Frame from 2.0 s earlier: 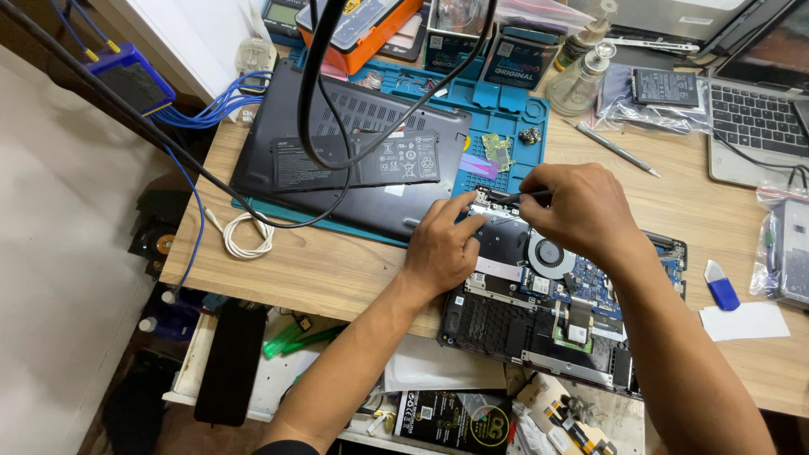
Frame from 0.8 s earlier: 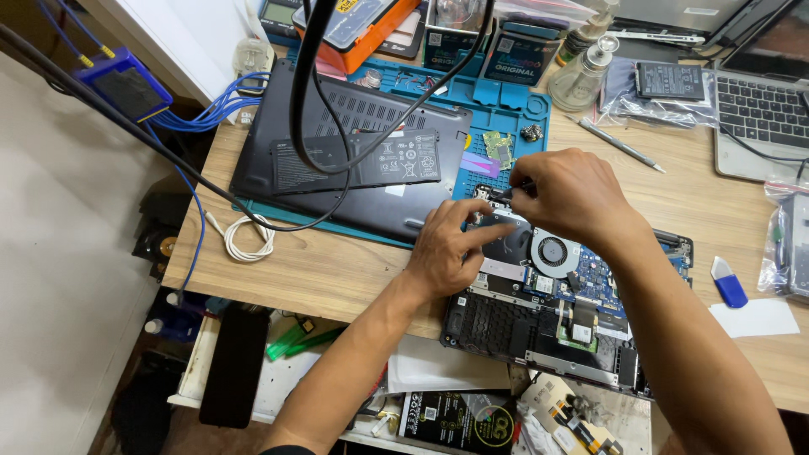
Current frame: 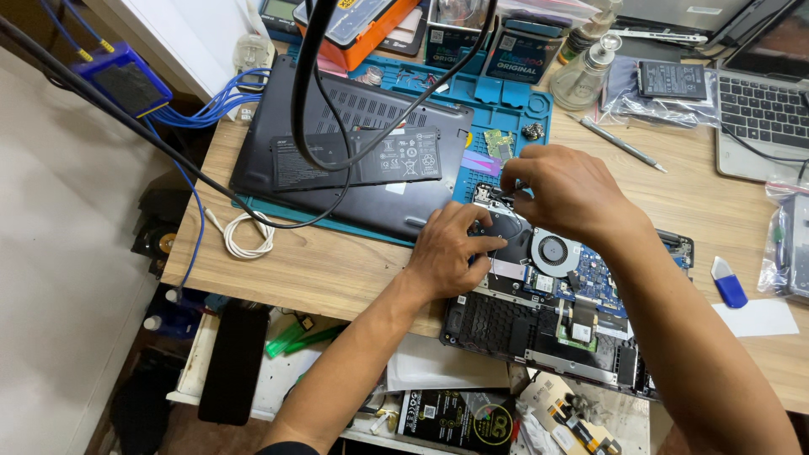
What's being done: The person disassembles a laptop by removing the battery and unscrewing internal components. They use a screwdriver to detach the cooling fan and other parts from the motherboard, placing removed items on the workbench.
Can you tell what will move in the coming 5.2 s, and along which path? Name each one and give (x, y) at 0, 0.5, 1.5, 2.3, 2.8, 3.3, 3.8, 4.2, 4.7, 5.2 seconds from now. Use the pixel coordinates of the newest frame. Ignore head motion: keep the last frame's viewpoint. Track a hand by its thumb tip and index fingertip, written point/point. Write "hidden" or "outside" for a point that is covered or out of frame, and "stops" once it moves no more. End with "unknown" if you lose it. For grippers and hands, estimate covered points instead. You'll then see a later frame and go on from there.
small precision screwdriver with red cap: (516, 187) hidden hidden hidden (516, 244) (628, 303) (663, 267) (674, 265) (641, 239) (651, 271)
left hand: (480, 255)/(499, 246) (479, 254)/(500, 244) (475, 241)/(481, 218) (478, 241)/(479, 224) (471, 241)/(478, 215) (423, 284)/(428, 272) (372, 300)/(397, 291) (400, 307)/(407, 291) (405, 308)/(402, 291) (413, 316)/(406, 297)
right hand: (519, 195)/(514, 195) (496, 181)/(500, 169) (500, 189)/(497, 175) (497, 189)/(499, 177) (515, 198)/(516, 199) (616, 252)/(623, 249) (657, 237)/(658, 224) (654, 230)/(643, 215) (629, 206)/(619, 196) (616, 200)/(609, 185)

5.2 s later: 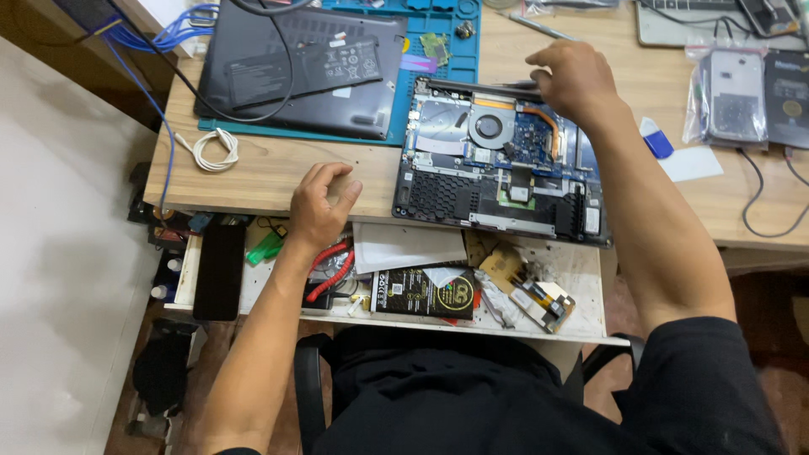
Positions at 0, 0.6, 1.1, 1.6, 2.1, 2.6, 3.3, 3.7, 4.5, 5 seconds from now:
long green-handled screwdriver: hidden hidden (415, 253) (415, 253) (415, 253) (446, 249) (461, 159) outside outside outside
white desk drawer: (389, 276) (392, 276) (389, 296) stops
flat white packet: (408, 248) (408, 248) (408, 248) (397, 279) (381, 277) (372, 269) stops
phone screen assembly with flex cables: (527, 287) (527, 287) (527, 287) (528, 328) (529, 331) (530, 322) stops
left hand: (357, 183)/(352, 173) (426, 339)/(420, 334) (422, 372)/(410, 381) (478, 281)/(490, 268) (463, 293)/(468, 285) (453, 303)/(452, 297) (487, 195)/(493, 176) (477, 22)/(484, 5) (439, 37)/(446, 21) (438, 35)/(445, 23)
right hand: (535, 70)/(529, 61) (516, 344)/(528, 344) (518, 346)/(524, 360) (518, 292)/(516, 283) (515, 285)/(513, 271) (527, 266)/(529, 268) (517, 244)/(513, 241) outside outside outside

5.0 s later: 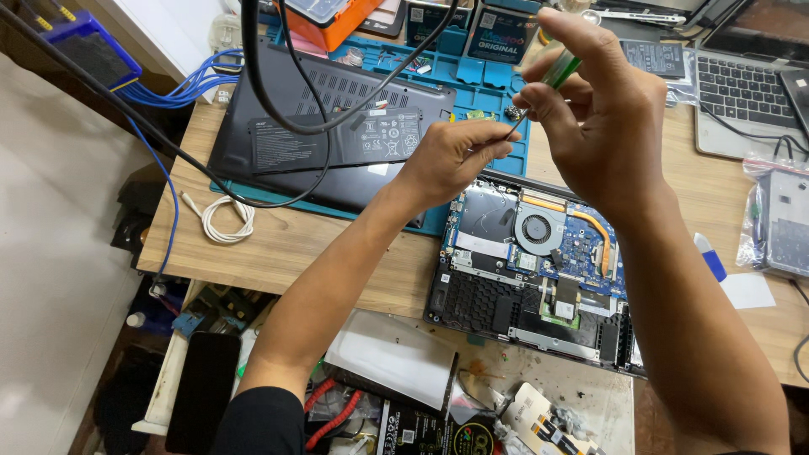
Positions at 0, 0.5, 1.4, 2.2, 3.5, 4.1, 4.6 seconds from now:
long green-handled screwdriver: (533, 105) (509, 100) (510, 104) (542, 111) (591, 139) (521, 143) (508, 162)
left hand: (509, 149)/(519, 137) (464, 181)/(472, 178) (458, 182)/(472, 164) (438, 191)/(450, 181) (463, 165)/(461, 180) (460, 171)/(456, 191) (460, 173)/(448, 198)
right hand: (527, 86)/(546, 22) (513, 60)/(510, 3) (508, 53)/(496, 20) (547, 85)/(558, 26) (604, 134)/(610, 121) (555, 130)/(549, 141) (557, 147)/(573, 158)

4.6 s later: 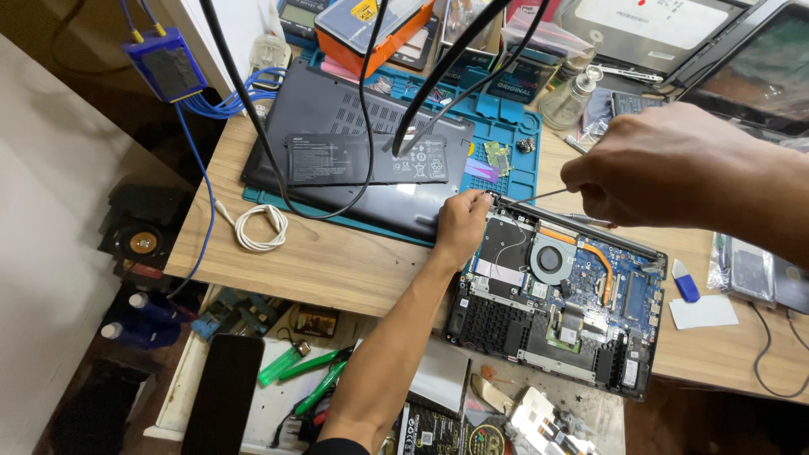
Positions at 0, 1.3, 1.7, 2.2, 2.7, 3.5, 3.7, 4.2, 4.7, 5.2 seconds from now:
long green-handled screwdriver: (565, 190) (589, 158) (598, 159) (592, 152) (593, 158) (582, 158) (586, 163) (594, 161) (599, 160) (705, 172)
left hand: (486, 196)/(476, 218) (482, 193)/(478, 214) (480, 196)/(480, 189) (478, 196)/(476, 187) (479, 195)/(479, 189) (476, 197)/(477, 191) (476, 196)/(475, 189) (474, 196)/(477, 192) (474, 196)/(476, 190) (487, 195)/(491, 201)
right hand: (597, 180)/(609, 189) (613, 122)/(627, 101) (611, 129)/(649, 103) (610, 128)/(648, 96) (604, 135)/(645, 107) (604, 139)/(610, 107) (600, 142)/(610, 112) (609, 135)/(625, 106) (610, 138)/(626, 103) (721, 147)/outside

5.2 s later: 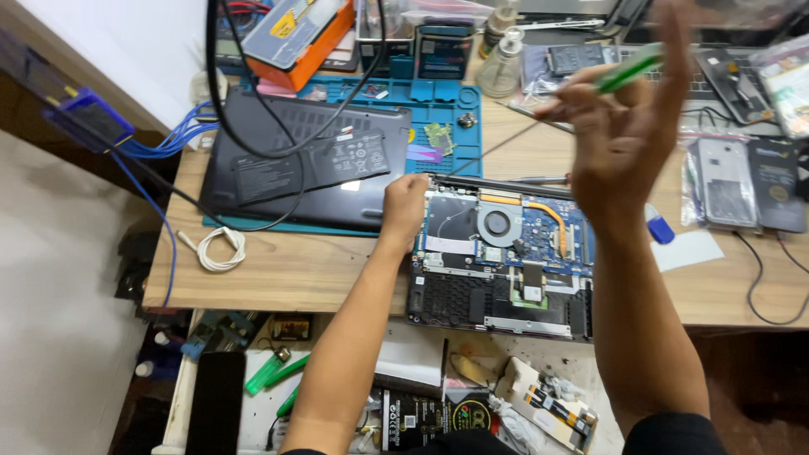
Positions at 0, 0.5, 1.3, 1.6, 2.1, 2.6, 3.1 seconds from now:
open laptop with exposed motherboard: (518, 257) (521, 259) (553, 355) (522, 450) outside (468, 450) (445, 404)
long green-handled screwdriver: (556, 111) (683, 309) (776, 337) (711, 358) (612, 368) (611, 323) (693, 349)
left hand: (425, 178)/(433, 183) (418, 176)/(425, 177) (363, 373)/(398, 355) outside/(449, 418) (356, 385)/(428, 361) (348, 301)/(391, 340) (358, 205)/(394, 232)
right hand: (576, 83)/(663, 18) (657, 290)/(656, 282) (752, 321)/(745, 325) (683, 349)/(675, 351) (592, 363)/(583, 374) (598, 313)/(588, 329) (797, 284)/(712, 291)

